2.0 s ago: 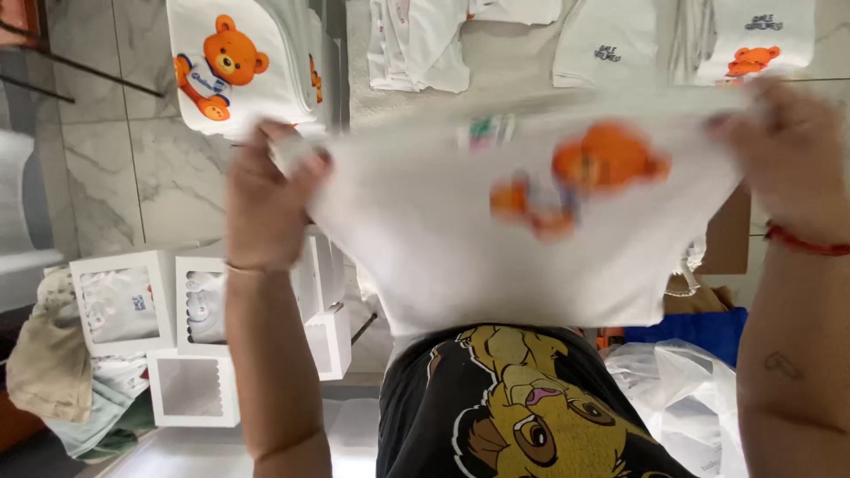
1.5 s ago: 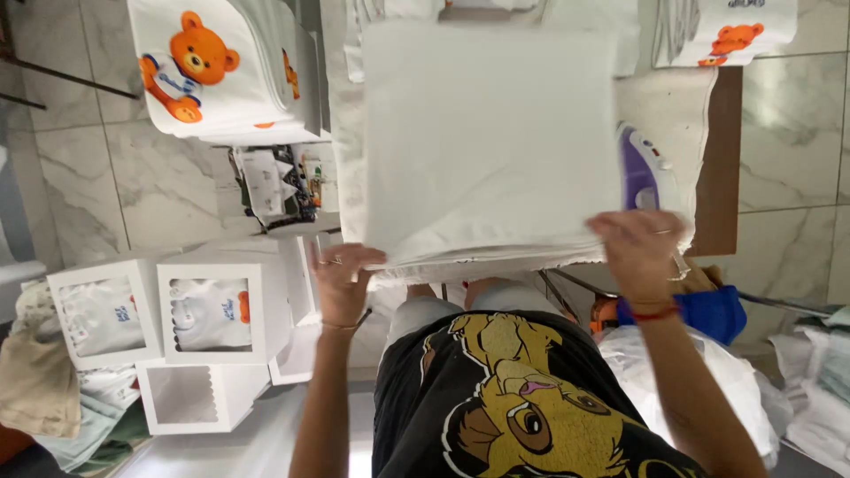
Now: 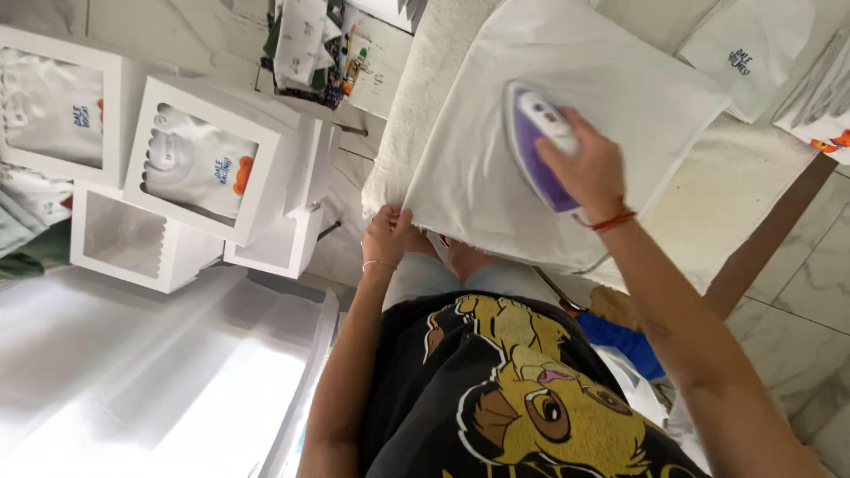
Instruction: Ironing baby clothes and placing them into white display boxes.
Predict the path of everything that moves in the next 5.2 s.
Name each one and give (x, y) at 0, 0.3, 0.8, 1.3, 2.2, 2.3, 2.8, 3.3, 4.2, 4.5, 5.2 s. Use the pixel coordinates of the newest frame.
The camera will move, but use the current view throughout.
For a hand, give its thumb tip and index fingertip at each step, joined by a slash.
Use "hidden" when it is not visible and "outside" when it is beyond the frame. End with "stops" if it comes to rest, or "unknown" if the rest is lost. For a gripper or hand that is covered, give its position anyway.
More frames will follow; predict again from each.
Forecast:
white baby blanket with orange teddy bear print: (558, 139) (550, 121) (553, 122) (556, 126) (569, 139) (564, 141) (569, 169) (557, 179) (549, 164) (534, 163) (547, 163)
purple and white iron: (545, 146) (492, 175) (468, 203) (491, 196) (730, 224) (730, 224) (744, 229) (730, 228) (651, 172) (648, 160) (595, 199)
left hand: (412, 211)/(402, 215) (409, 213)/(402, 215) (406, 217)/(404, 214) (406, 217)/(404, 215) (428, 199)/(418, 186) (435, 182)/(423, 176) (469, 180)/(440, 179) (468, 137)/(454, 118) (489, 46)/(471, 49) (489, 49)/(486, 41) (483, 49)/(486, 45)
right hand: (534, 148)/(558, 114) (484, 197)/(488, 168) (460, 228)/(453, 190) (485, 213)/(484, 178) (745, 213)/(772, 207) (743, 214)/(798, 193) (648, 255)/(643, 271) (742, 234)/(808, 230) (646, 166)/(671, 139) (652, 146)/(672, 119) (570, 197)/(557, 172)

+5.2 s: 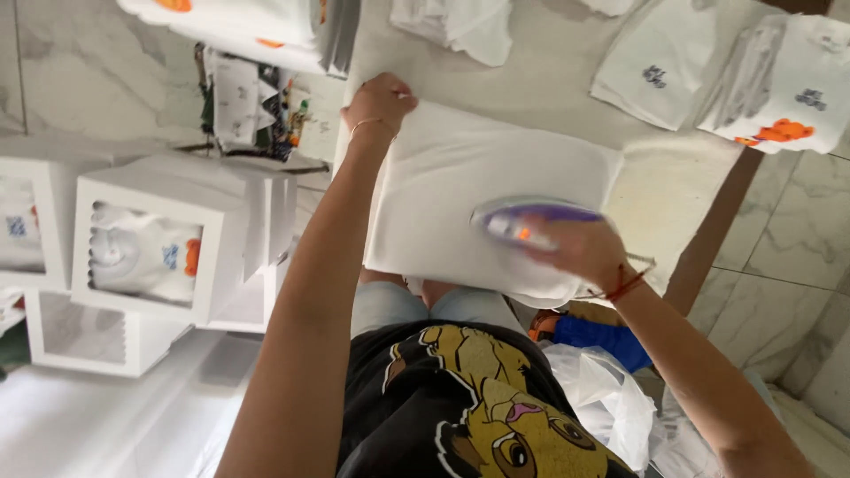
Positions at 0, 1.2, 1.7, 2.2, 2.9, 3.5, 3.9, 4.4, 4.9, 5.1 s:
white baby blanket with orange teddy bear print: (489, 199) (495, 202) (504, 207) (505, 208) (507, 209) (496, 220) (496, 223) (500, 216) (502, 229) (512, 239)
purple and white iron: (538, 228) (650, 208) (670, 223) stops
left hand: (407, 103)/(409, 98) (393, 84)/(401, 92) (462, 250)/(476, 233) (453, 208)/(450, 206) (368, 207)/(374, 214) (405, 299)/(369, 286) (384, 315)/(365, 327) (384, 311)/(367, 291) (404, 304)/(382, 290) (399, 275)/(390, 242)
right hand: (508, 239)/(495, 213) (671, 194)/(688, 186) (582, 259)/(587, 251) (556, 267)/(576, 266) (561, 270)/(580, 271) (549, 314)/(553, 304) (548, 328)/(551, 317) (572, 288)/(579, 293) (553, 328)/(561, 309) (601, 307)/(620, 275)

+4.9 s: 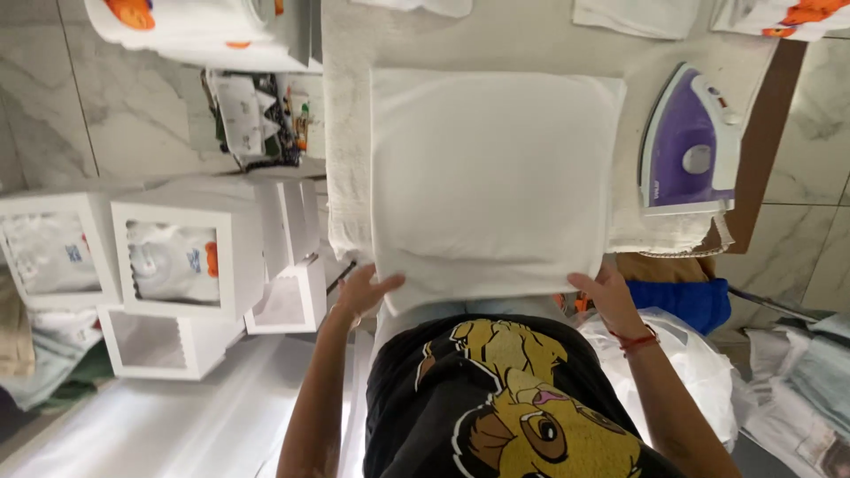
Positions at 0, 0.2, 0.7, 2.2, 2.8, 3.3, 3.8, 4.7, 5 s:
white baby blanket with orange teddy bear print: (491, 183) (487, 185) (557, 105) (479, 96) (482, 98) (488, 98) (496, 118) (484, 151) (496, 146)
purple and white iron: (691, 141) (691, 141) hidden (437, 191) (483, 151) (676, 152) (688, 156) stops
left hand: (405, 277)/(387, 269) (375, 242)/(370, 214) (371, 179)/(335, 171) (378, 240)/(374, 243) (378, 239)/(375, 241) (378, 218)/(374, 224) (396, 209)/(410, 197) (383, 88)/(382, 90) (447, 118)/(444, 100)
right hand: (566, 277)/(575, 257) (602, 240)/(621, 202) (727, 172)/(764, 171) (412, 226)/(436, 193) (447, 170)/(497, 174) (680, 146)/(739, 130) (587, 220)/(579, 197) (588, 108)/(605, 98) (553, 126)/(554, 114)

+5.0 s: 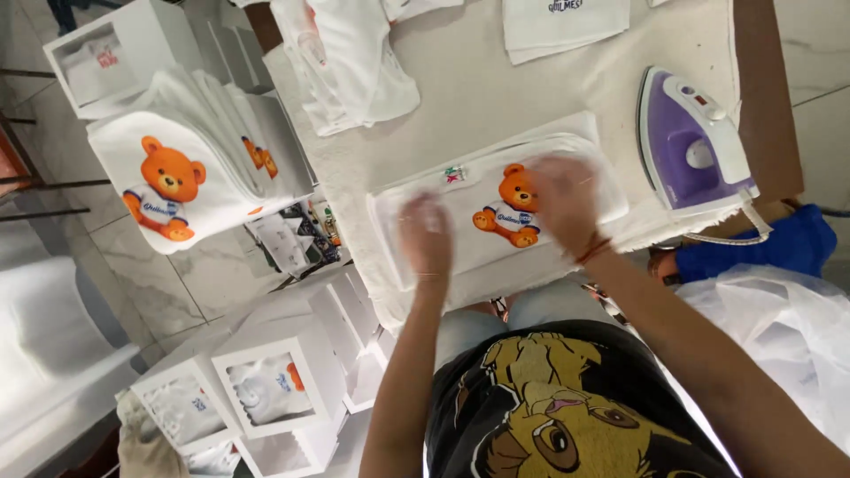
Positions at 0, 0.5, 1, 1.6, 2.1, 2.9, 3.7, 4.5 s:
white baby blanket with orange teddy bear print: (494, 199) (486, 204) (486, 204) (486, 204) (486, 204) (486, 204) (486, 204) (401, 187)
purple and white iron: (693, 142) (693, 142) (615, 196) (618, 211) (540, 188) (460, 216) (413, 277) (665, 162)
left hand: (436, 207)/(427, 194) (472, 177)/(469, 161) (432, 175)/(420, 178) (422, 172)/(411, 176) (454, 151)/(446, 156) (370, 193)/(364, 191) (324, 187)/(329, 191) (384, 276)/(381, 233)
right hand: (528, 184)/(525, 173) (681, 146)/(680, 129) (598, 196)/(607, 150) (598, 195)/(632, 173) (512, 199)/(518, 167) (430, 222)/(445, 190) (382, 304)/(381, 269) (651, 172)/(716, 99)

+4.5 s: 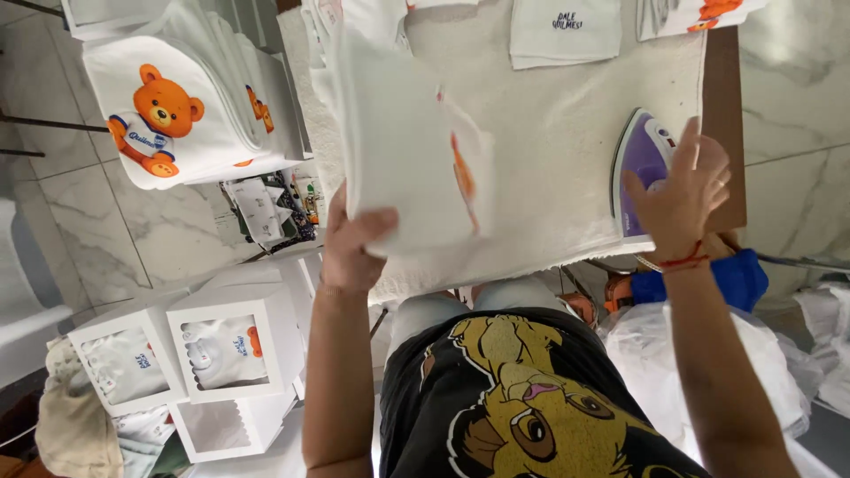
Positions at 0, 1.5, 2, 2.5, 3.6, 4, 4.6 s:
white baby blanket with orange teddy bear print: (412, 149) (445, 193) (450, 203) (447, 206) (452, 202) (461, 205) (453, 204)
left hand: (391, 215)/(395, 175) (415, 195)/(398, 191) (472, 294)/(505, 273) (434, 246)/(426, 216) (408, 144)/(403, 143) (440, 139)/(427, 142) (410, 261)/(431, 246)
right hand: (633, 179)/(697, 119) (469, 167)/(489, 149) (531, 161)/(534, 166) (441, 213)/(456, 171) (438, 249)/(420, 230) (437, 201)/(456, 162) (642, 175)/(682, 152)

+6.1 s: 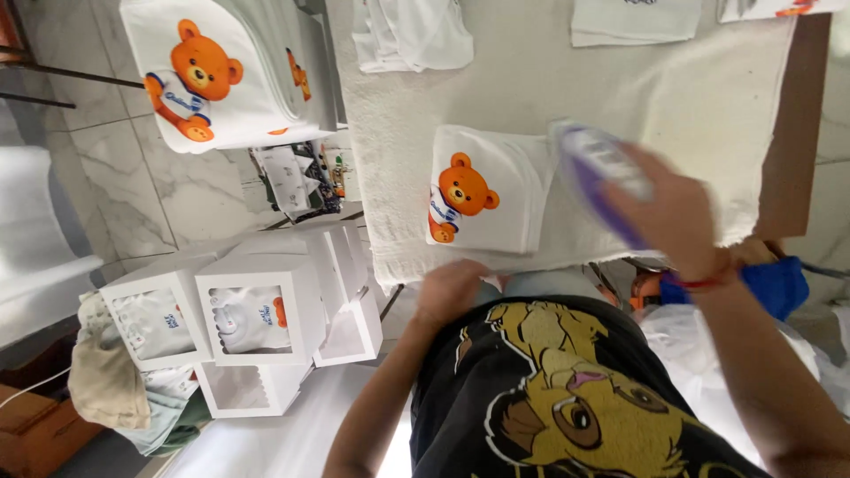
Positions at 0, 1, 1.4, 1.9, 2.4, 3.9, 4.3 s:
white baby blanket with orange teddy bear print: (489, 189) (489, 189) (489, 189) (489, 189) (484, 187) (427, 155) (427, 155)
purple and white iron: (608, 183) (669, 181) (688, 160) (781, 150) (780, 123) (681, 84) (681, 84)
left hand: (477, 277)/(486, 271) (427, 215)/(427, 207) (372, 241)/(354, 258) (422, 236)/(422, 229) (465, 234)/(446, 195) (587, 324)/(597, 318) (621, 313)/(637, 319)
right hand: (606, 183)/(623, 142) (675, 171)/(700, 149) (697, 150)/(718, 128) (798, 152)/outside (794, 143)/(798, 138) (587, 318)/(584, 321) (582, 317)/(576, 322)

